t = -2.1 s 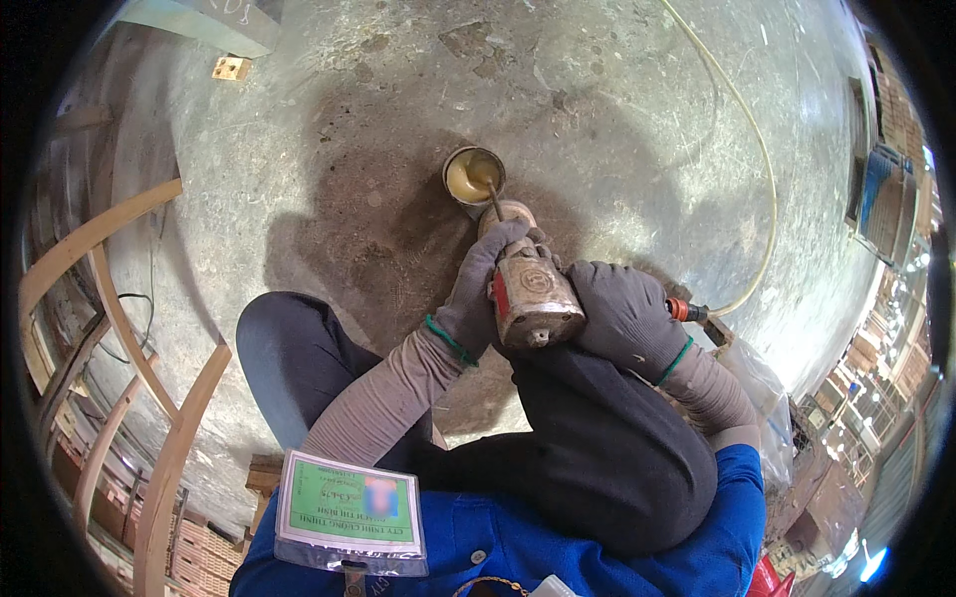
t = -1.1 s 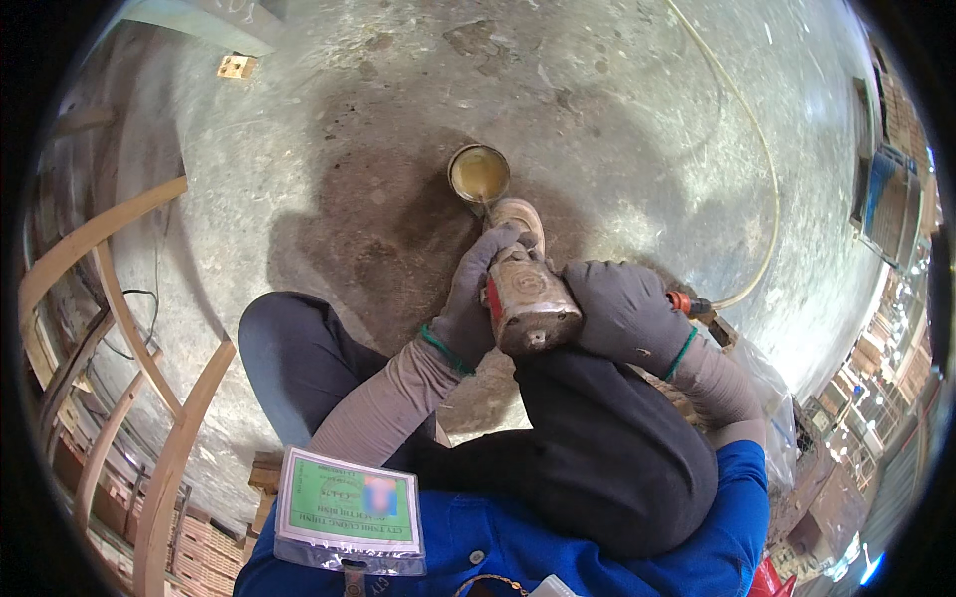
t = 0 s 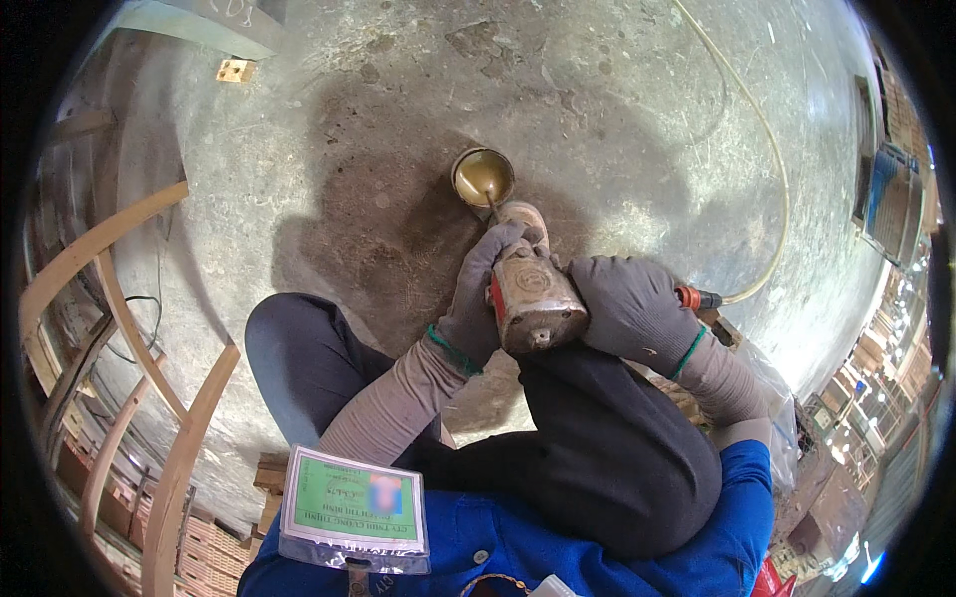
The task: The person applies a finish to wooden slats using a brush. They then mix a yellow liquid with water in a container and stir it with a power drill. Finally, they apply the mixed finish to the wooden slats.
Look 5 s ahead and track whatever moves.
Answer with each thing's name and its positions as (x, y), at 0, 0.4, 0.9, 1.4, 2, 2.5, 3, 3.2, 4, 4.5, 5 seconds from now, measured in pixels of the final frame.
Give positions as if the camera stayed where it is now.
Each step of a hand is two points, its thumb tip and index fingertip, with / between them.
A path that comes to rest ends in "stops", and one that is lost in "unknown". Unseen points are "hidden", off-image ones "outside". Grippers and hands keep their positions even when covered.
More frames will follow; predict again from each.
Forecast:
left hand: (508, 226)/(532, 232) (504, 224)/(532, 226) (516, 227)/(542, 235) (510, 215)/(532, 220) (519, 234)/(543, 241) (521, 226)/(542, 236) (512, 220)/(536, 226) (498, 227)/(524, 233) (516, 241)/(543, 248) (503, 243)/(537, 244) (522, 227)/(544, 234)
right hand: (586, 303)/(592, 282) (584, 299)/(590, 277) (594, 302)/(598, 280) (580, 295)/(589, 273) (582, 316)/(595, 286) (588, 308)/(597, 289) (579, 300)/(590, 281) (568, 305)/(579, 281) (580, 328)/(586, 288) (567, 328)/(583, 293) (568, 319)/(589, 289)

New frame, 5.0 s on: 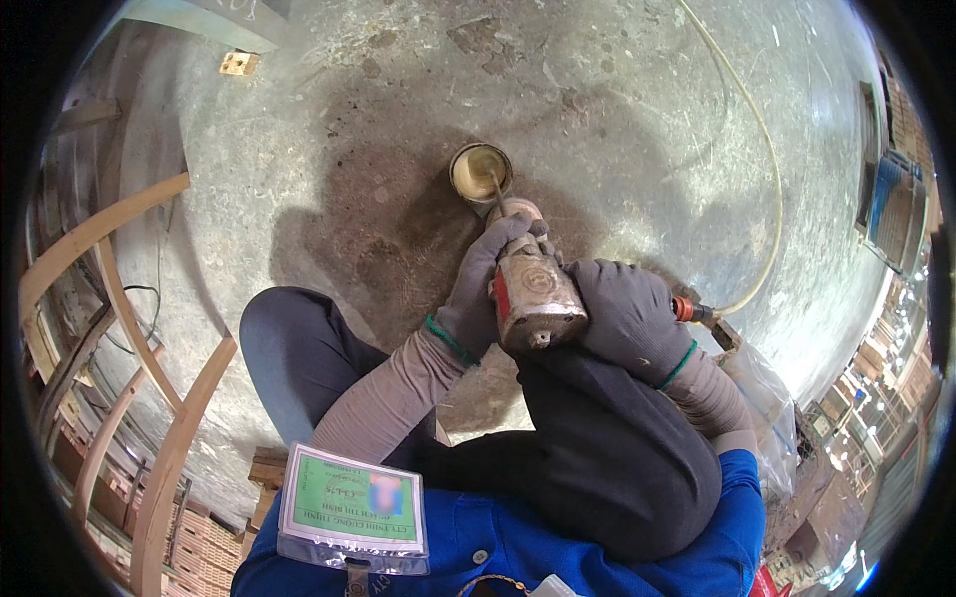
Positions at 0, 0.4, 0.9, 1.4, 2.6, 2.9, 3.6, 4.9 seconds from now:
metal mixing rod: (499, 196) (488, 187) (480, 198) (498, 214) (493, 201) (492, 190) (491, 214) (495, 205)
left hand: (518, 221)/(540, 228) (508, 214)/(529, 222) (491, 224)/(519, 226) (517, 235)/(542, 245) (511, 221)/(535, 229) (506, 212)/(530, 218) (508, 236)/(536, 244) (514, 233)/(538, 241)
right hand: (564, 316)/(586, 286) (567, 301)/(584, 279) (555, 312)/(575, 277) (581, 321)/(575, 267) (574, 305)/(589, 285) (570, 299)/(585, 279) (572, 319)/(576, 274) (565, 325)/(586, 295)

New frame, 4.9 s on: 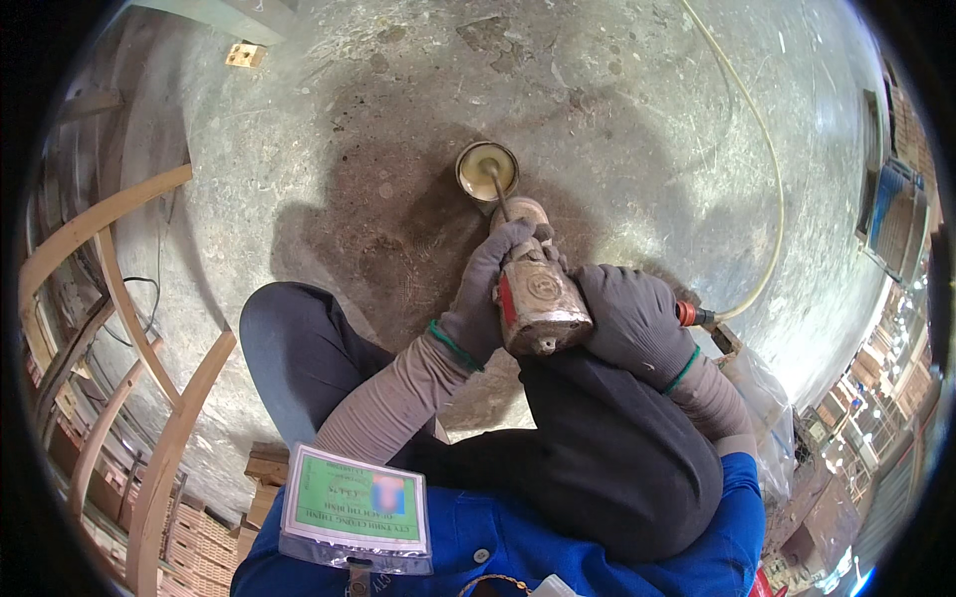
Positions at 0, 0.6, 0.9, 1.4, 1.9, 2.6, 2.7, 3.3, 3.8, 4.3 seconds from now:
left hand: (520, 225)/(544, 233) (525, 230)/(547, 237) (517, 230)/(542, 237) (521, 235)/(545, 242) (534, 235)/(554, 242) (530, 224)/(550, 231) (528, 221)/(546, 229) (518, 212)/(538, 216) (501, 226)/(525, 228) (524, 234)/(547, 243)
right hand: (568, 318)/(590, 289) (574, 321)/(584, 272) (569, 323)/(569, 261) (566, 330)/(582, 290) (579, 324)/(596, 292) (572, 321)/(592, 287) (569, 318)/(587, 286) (554, 312)/(581, 276) (551, 316)/(573, 281) (570, 326)/(590, 295)

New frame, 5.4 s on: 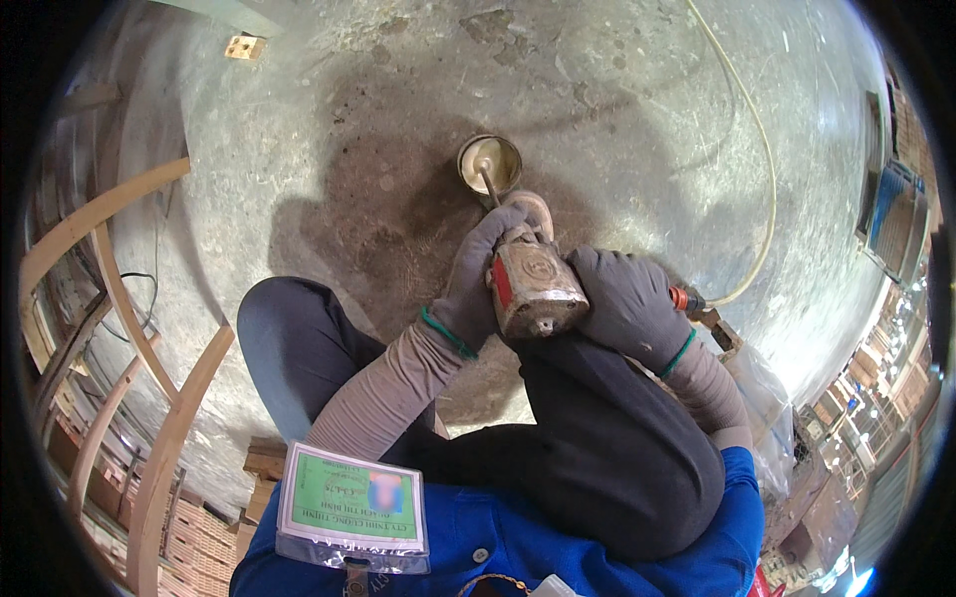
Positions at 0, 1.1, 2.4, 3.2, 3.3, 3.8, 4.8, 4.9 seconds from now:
metal pneumatic drill: (536, 287) (526, 296) (545, 293) (558, 313) (561, 312) (554, 306) (565, 306) (566, 305)
metal mixing rod: (490, 188) (485, 197) (503, 187) (504, 209) (506, 209) (499, 207) (514, 201) (513, 201)
left hand: (510, 212)/(538, 217) (497, 226)/(526, 226) (527, 216)/(547, 222) (534, 241)/(556, 246) (535, 241)/(557, 247) (529, 232)/(551, 242) (535, 227)/(567, 234) (535, 229)/(567, 236)
right hand: (565, 303)/(587, 274) (555, 319)/(575, 277) (573, 313)/(589, 278) (585, 329)/(602, 296) stops

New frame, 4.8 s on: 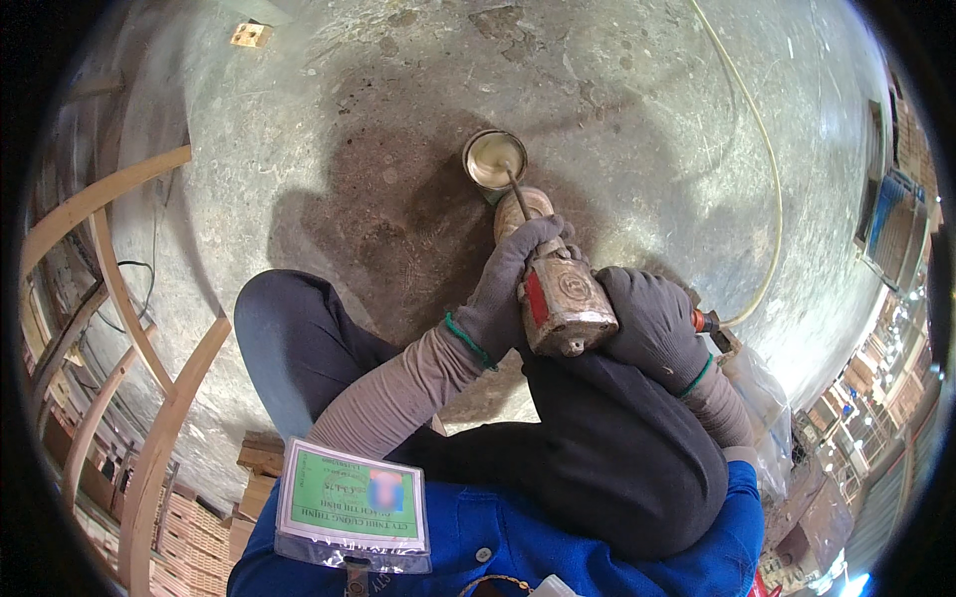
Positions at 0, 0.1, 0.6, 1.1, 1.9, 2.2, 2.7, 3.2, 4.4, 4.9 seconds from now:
metal pneumatic drill: (568, 301) (569, 301) (561, 301) (563, 304) (567, 307) (570, 310) (585, 303) (607, 274) (574, 95) (588, 101)
metal mixing rod: (518, 196) (517, 195) (509, 193) (510, 193) (511, 197) (505, 187) (507, 176) (508, 164) (258, 59) (282, 55)
left hand: (539, 222)/(571, 229) (539, 224)/(571, 231) (534, 221)/(560, 232) (503, 187)/(522, 194) (503, 196)/(519, 203) (509, 194)/(526, 205) (518, 194)/(542, 202) (534, 181)/(549, 186) (283, 67)/(288, 70) (460, 200)/(464, 199)
right hand: (585, 321)/(604, 289) (586, 322)/(604, 290) (582, 323)/(599, 288) (595, 324)/(609, 295) (593, 329)/(609, 295) (599, 331)/(612, 299) (609, 329)/(614, 279) (621, 302)/(623, 252) (603, 116)/(607, 97) (535, 190)/(532, 176)

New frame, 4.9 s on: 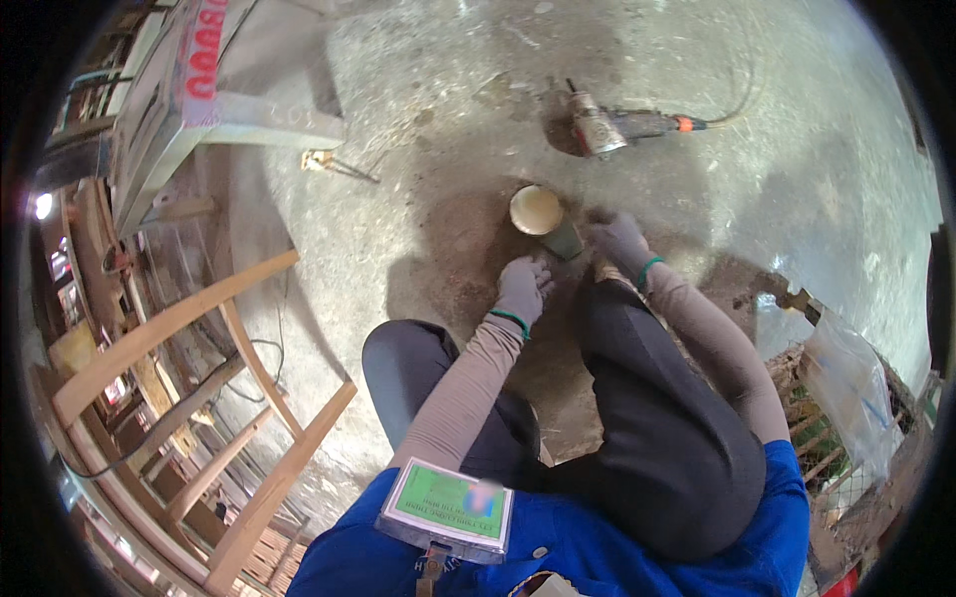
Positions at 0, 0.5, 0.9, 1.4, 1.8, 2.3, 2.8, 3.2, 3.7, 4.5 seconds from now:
small round can of finish: (535, 210) (531, 191) (609, 296) hidden hidden hidden hidden outside outside outside
left hand: (535, 251)/(539, 249) (550, 251)/(555, 232) (606, 402)/(624, 344) unknown
right hand: (593, 226)/(590, 214) (594, 213)/(571, 212) (886, 255)/(859, 192) unknown

